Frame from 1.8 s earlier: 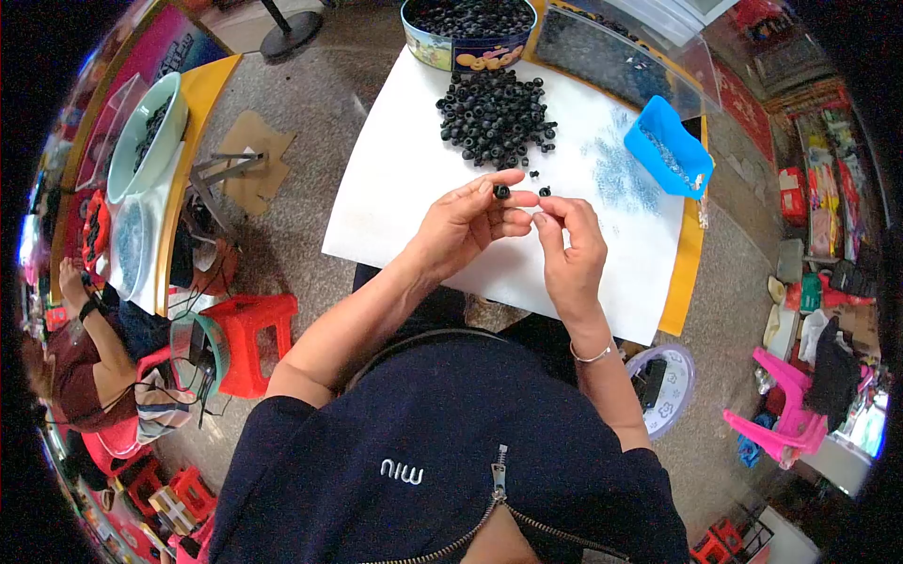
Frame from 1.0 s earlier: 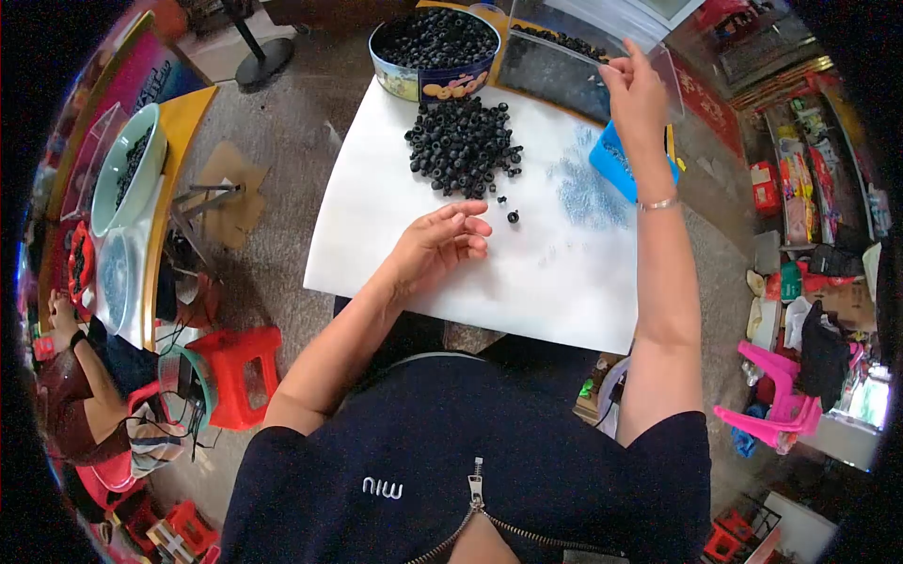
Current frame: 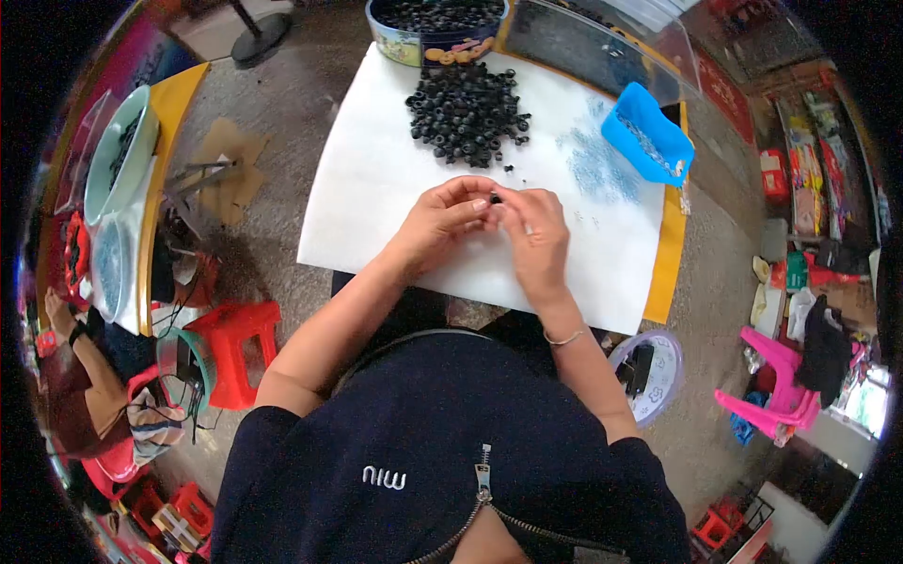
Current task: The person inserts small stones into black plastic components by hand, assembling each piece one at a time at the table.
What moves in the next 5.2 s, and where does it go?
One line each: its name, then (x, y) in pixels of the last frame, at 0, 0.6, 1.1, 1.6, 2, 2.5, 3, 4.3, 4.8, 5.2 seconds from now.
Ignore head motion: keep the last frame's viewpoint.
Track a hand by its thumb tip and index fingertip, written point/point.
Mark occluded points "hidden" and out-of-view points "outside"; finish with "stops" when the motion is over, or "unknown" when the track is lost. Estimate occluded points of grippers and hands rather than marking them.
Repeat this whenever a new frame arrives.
black plastic ring component: (495, 199) (489, 198) (492, 204) (492, 214) (492, 215) (475, 192) (476, 193) hidden hidden hidden
small black plastic insert: (508, 168) (508, 168) (508, 168) (508, 168) (508, 168) (499, 178) (489, 190) hidden hidden hidden
left hand: (482, 198)/(494, 187) (477, 196)/(488, 193) (483, 200)/(496, 196) (489, 211)/(503, 206) (491, 217)/(502, 214) (469, 190)/(485, 185) (473, 191)/(486, 186) (486, 198)/(499, 200) (491, 202)/(505, 205) (493, 206)/(510, 210)
right hand: (498, 212)/(501, 187) (602, 230)/(606, 224) (534, 223)/(537, 222) (504, 222)/(510, 219) (501, 218)/(513, 217) (507, 170)/(507, 161) (495, 193)/(490, 187) (496, 214)/(500, 205) stops

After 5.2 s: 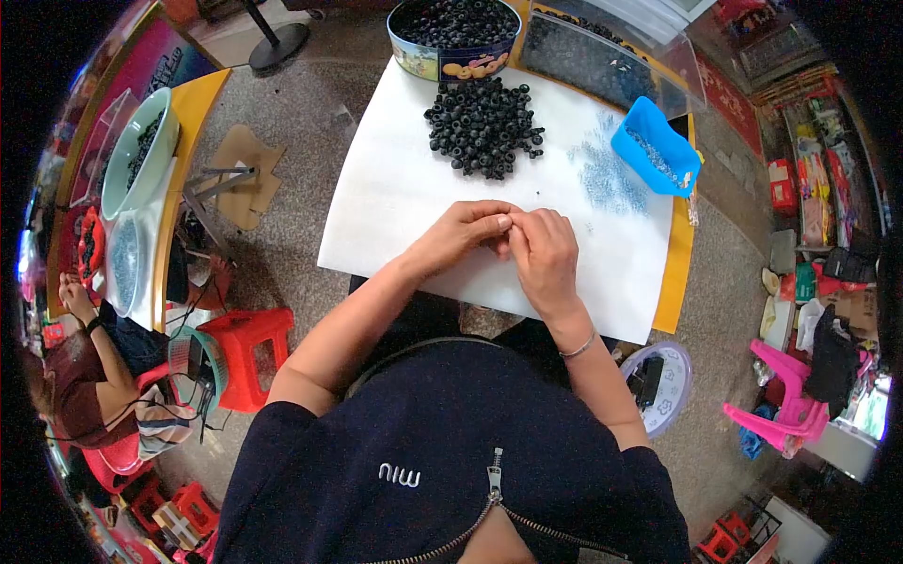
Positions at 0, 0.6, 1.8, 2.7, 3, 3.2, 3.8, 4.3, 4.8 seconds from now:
black plastic ring component: hidden hidden (536, 133) (506, 200) (486, 198) (490, 204) (501, 214) (499, 215) (503, 222)
left hand: (508, 216)/(524, 220) (482, 199)/(505, 203) (487, 202)/(502, 199) (495, 196)/(508, 188) (477, 194)/(494, 190) (480, 197)/(497, 193) (492, 210)/(506, 206) (491, 212)/(505, 207) (497, 223)/(510, 220)
right hand: (515, 227)/(517, 221) (531, 230)/(532, 226) (544, 139)/(545, 137) (525, 214)/(529, 200) (598, 229)/(599, 223) (617, 238)/(619, 231) (592, 221)/(592, 214) (578, 238)/(578, 229) (510, 229)/(510, 223)

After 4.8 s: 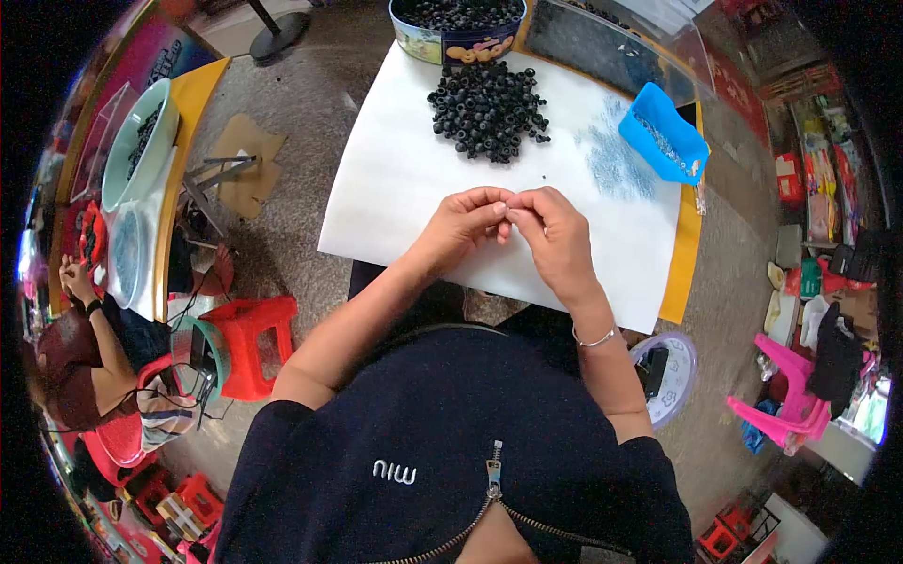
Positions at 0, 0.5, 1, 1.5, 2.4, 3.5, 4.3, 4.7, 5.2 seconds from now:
small black plastic insert: hidden hidden hidden (501, 156) (507, 177) hidden hidden hidden hidden
left hand: (503, 206)/(515, 203) (508, 212)/(521, 211) (501, 205)/(516, 205) (498, 200)/(514, 197) (495, 196)/(510, 191) (487, 193)/(503, 188) (514, 209)/(528, 209) (516, 208)/(529, 213) (528, 229)/(535, 233)
right hand: (516, 212)/(516, 206) (521, 219)/(526, 217) (526, 193)/(530, 194) (509, 161)/(511, 155) (527, 173)/(524, 166) (517, 190)/(510, 176) (530, 217)/(526, 212) (530, 219)/(529, 214) (531, 236)/(530, 228)

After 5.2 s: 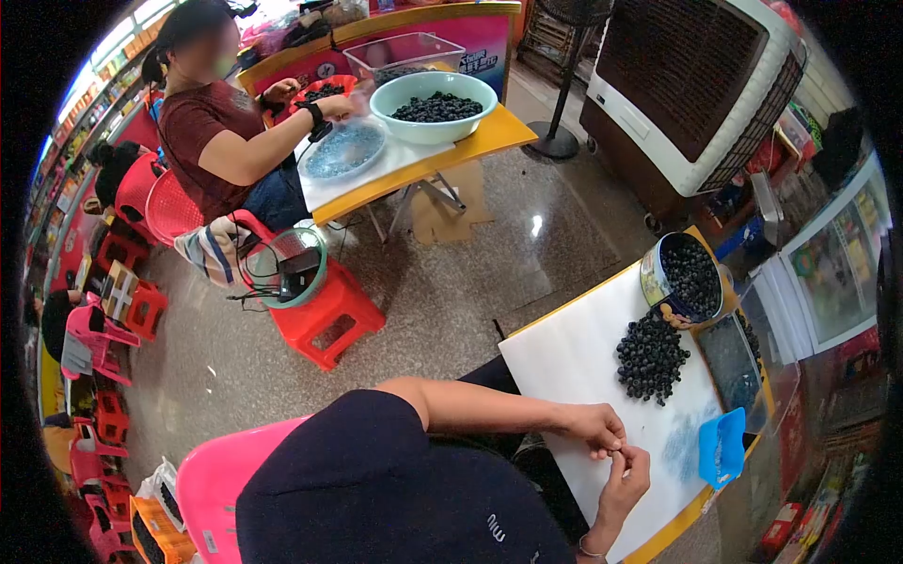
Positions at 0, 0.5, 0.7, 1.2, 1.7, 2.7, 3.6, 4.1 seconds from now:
left hand: (618, 448)/(617, 454) (622, 446)/(622, 453) (619, 448)/(619, 456) (623, 451)/(617, 461) (638, 413)/(638, 427) (633, 416)/(641, 414) (605, 405)/(632, 394) (596, 407)/(626, 392)
right hand: (620, 454)/(623, 449) (624, 455)/(627, 452) (620, 455)/(624, 452) (615, 457)/(621, 456) (629, 455)/(636, 452) (688, 392)/(694, 382) (632, 414)/(644, 396) (650, 437)/(656, 425)

